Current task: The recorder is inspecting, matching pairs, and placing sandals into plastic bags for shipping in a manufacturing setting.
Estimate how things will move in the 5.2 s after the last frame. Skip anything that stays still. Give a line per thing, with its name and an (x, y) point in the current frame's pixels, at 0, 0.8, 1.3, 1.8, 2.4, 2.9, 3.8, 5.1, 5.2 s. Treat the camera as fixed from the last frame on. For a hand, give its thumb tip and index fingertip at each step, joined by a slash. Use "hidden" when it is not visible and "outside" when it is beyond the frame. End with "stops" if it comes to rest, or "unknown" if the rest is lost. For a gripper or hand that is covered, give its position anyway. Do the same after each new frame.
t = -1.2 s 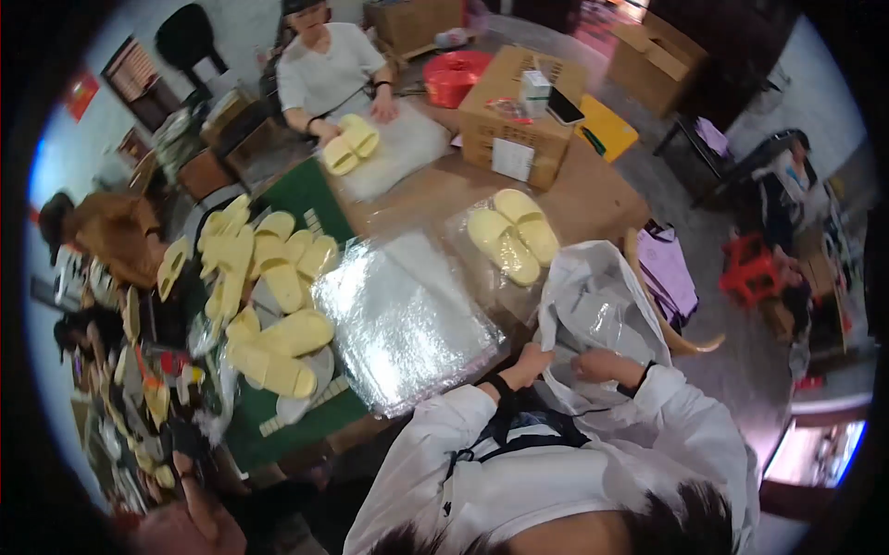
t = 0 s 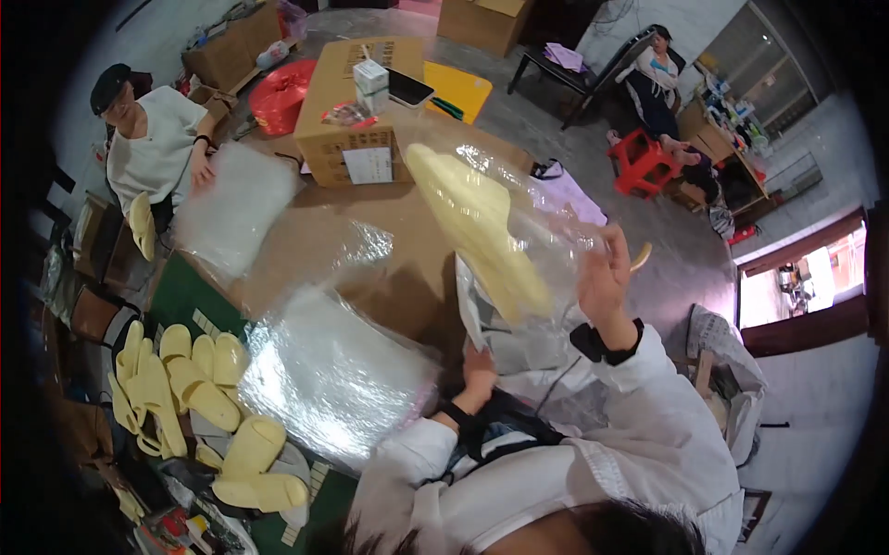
bagged pair of yellow sandals: (479, 229) (541, 345) (570, 349) (528, 301) (524, 310) (530, 335) (530, 335) (510, 333) (509, 332)
large white sack: (525, 326) (526, 276) (516, 277) (526, 278) (529, 287) (521, 266) (536, 249) (526, 297) (527, 296)
left hand: (488, 345)/(475, 331) (464, 335)/(466, 328) (475, 338)/(478, 336) (499, 336)/(498, 331) (503, 336)/(490, 319) (496, 361)/(489, 356) (385, 480)/(382, 472) (527, 357)/(515, 319) (521, 357)/(512, 318)
right hand: (585, 240)/(579, 233) (561, 327)/(536, 329) (573, 335)/(560, 328) (495, 348)/(492, 343) (521, 347)/(516, 341) (620, 276)/(618, 281) (609, 288)/(610, 282) (589, 362)/(580, 357) (588, 361)/(578, 356)

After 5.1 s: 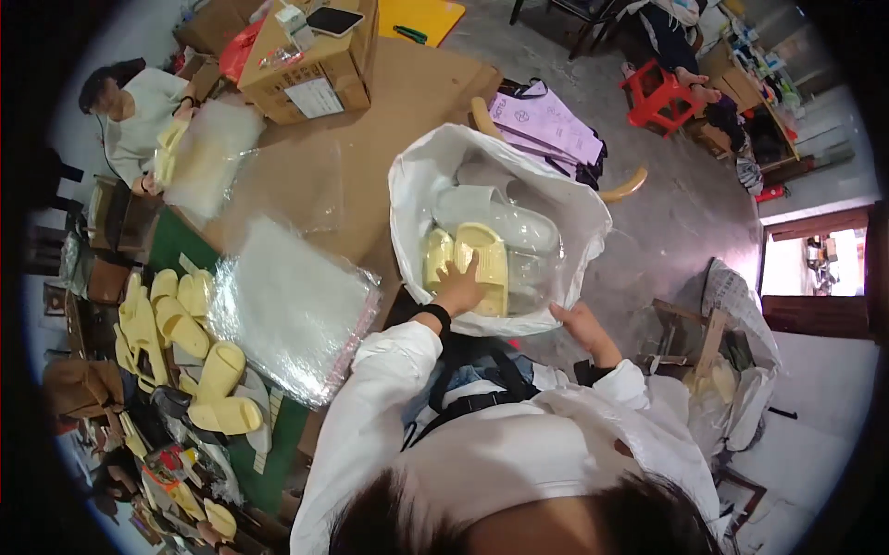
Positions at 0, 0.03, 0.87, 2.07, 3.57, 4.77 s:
large white sack: (497, 229) (498, 228) (506, 198) stops
yellow slide sandal: (225, 415) (225, 415) (225, 415) (230, 344) (102, 289) (102, 289)
yellow slide sandal: (219, 373) (219, 373) (219, 373) (272, 313) (173, 235) (173, 235)
clear plastic bag: (296, 187) (296, 187) (296, 187) (296, 187) (300, 209) (317, 279)
left hand: (484, 295)/(473, 251) (479, 293)/(470, 250) (288, 376)/(261, 366) (249, 354)/(231, 341) (334, 370)/(323, 350) (336, 357)/(336, 343)
right hand: (550, 306)/(543, 299) (549, 303)/(541, 298) (355, 368)/(358, 347) (281, 354)/(282, 323) (295, 235)/(302, 229) (224, 292)/(220, 271)

